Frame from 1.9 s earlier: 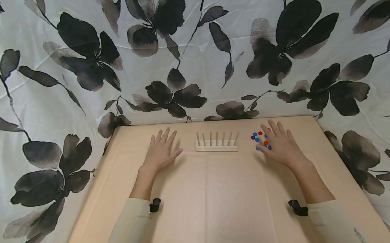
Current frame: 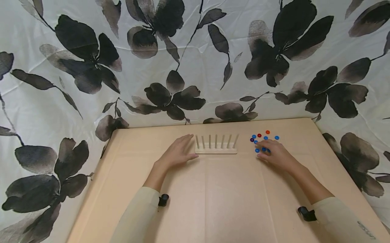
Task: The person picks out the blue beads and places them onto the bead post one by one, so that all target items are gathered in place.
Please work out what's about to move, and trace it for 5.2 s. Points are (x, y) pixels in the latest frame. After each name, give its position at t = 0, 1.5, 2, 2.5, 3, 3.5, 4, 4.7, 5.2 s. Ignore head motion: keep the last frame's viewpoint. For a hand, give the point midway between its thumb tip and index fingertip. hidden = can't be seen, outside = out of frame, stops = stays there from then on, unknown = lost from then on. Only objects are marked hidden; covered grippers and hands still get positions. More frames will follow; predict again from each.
blue bead: (257, 151) (257, 146) (257, 146) (257, 146) (256, 143) (250, 137) (244, 130) (224, 129) (218, 130)
right hand: (257, 151) (256, 147) (256, 148) (256, 148) (256, 145) (249, 137) (243, 130) (223, 130) (217, 131)

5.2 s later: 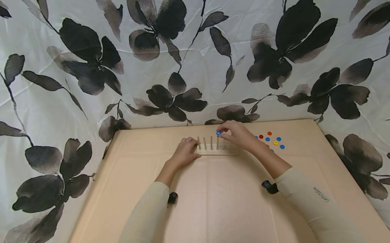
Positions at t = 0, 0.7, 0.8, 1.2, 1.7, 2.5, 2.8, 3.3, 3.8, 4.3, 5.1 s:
blue bead: (219, 133) (205, 134) (202, 134) (198, 136) (198, 137) (198, 138) (200, 148) stops
right hand: (218, 134) (203, 135) (201, 135) (196, 138) (197, 138) (198, 138) (198, 139) (205, 135) (224, 134) (248, 136) (266, 150)

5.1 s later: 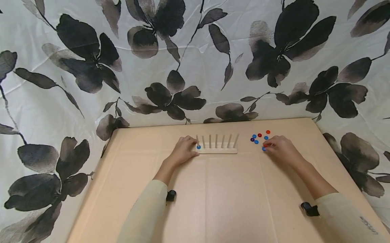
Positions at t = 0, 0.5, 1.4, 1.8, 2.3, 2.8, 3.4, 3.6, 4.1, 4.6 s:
blue bead: (264, 149) (264, 150) (262, 152) (262, 150) (257, 143) (247, 133) (227, 129) (220, 130) (205, 132) (197, 134)
right hand: (264, 148) (263, 151) (262, 154) (261, 152) (257, 144) (247, 135) (226, 132) (219, 132) (204, 134) (196, 136)

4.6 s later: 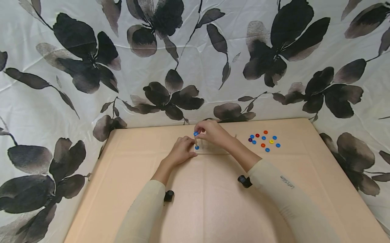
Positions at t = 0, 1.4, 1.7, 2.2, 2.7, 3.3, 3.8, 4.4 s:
blue bead: (196, 134) (195, 137) (195, 138) (197, 147) stops
right hand: (194, 135) (194, 139) (194, 139) (196, 138) (210, 134) (238, 132) (262, 146) (269, 157)

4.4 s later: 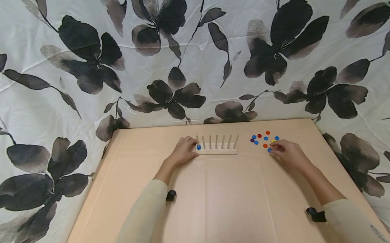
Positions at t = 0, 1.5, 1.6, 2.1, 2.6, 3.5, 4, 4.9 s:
blue bead: (269, 150) (270, 145) (270, 146) (267, 142) (256, 129) (226, 118) (209, 123) (198, 132)
right hand: (271, 150) (268, 149) (269, 149) (266, 145) (255, 132) (225, 120) (207, 124) (197, 134)

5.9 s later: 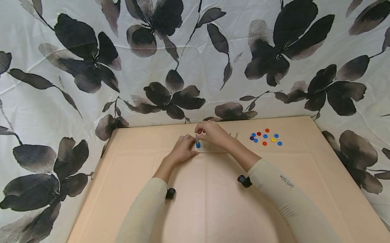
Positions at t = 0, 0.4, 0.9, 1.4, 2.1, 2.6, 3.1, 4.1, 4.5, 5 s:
blue bead: (255, 140) (255, 140) (255, 140) (255, 140) (255, 140) (256, 140) (256, 141) (257, 141) (255, 138) (245, 127)
right hand: (195, 136) (197, 134) (212, 129) (235, 128) (254, 135) (255, 140) (255, 142) (256, 142) (253, 139) (243, 128)

